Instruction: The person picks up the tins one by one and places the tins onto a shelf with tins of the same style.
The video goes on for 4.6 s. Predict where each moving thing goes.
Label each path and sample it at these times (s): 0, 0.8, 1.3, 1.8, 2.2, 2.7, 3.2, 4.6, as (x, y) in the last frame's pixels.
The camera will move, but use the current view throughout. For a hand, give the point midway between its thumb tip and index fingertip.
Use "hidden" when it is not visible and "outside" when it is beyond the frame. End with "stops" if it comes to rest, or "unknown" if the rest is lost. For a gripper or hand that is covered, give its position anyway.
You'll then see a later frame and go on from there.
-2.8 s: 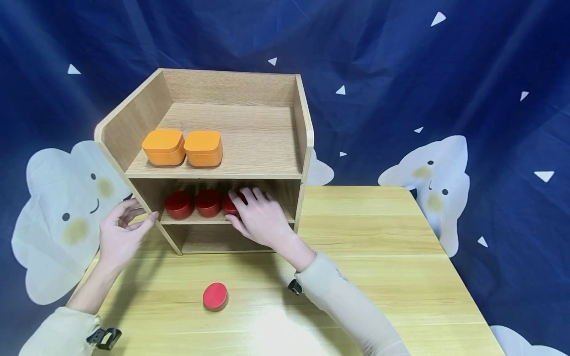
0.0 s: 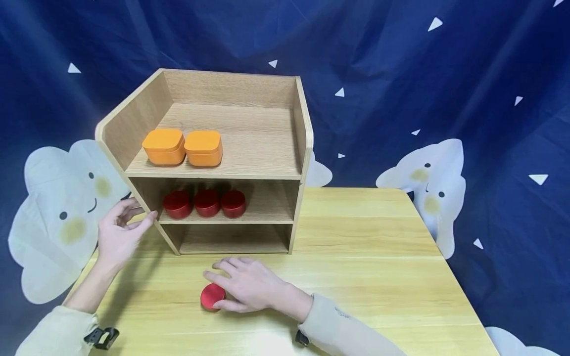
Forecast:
round red tin: (213, 298) (212, 298) (212, 297) (212, 297) (216, 298) (220, 296) (223, 290) (242, 259)
right hand: (206, 291) (204, 301) (205, 302) (206, 302) (209, 302) (214, 300) (217, 294) (236, 262)

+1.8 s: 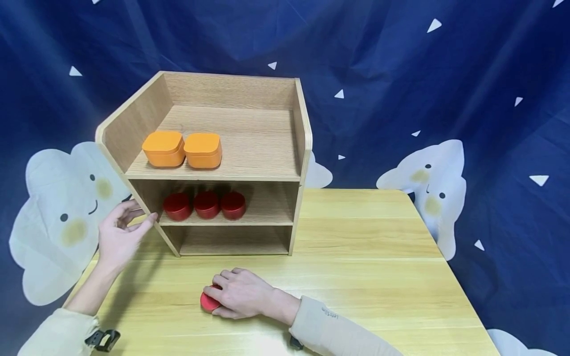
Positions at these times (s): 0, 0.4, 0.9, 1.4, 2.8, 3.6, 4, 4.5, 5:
round red tin: (212, 299) (216, 299) (220, 297) (223, 291) (242, 261) (250, 239) (252, 228) (255, 218) (257, 210)
right hand: (206, 304) (209, 304) (214, 301) (217, 295) (235, 263) (245, 243) (247, 230) (249, 219) (253, 211)

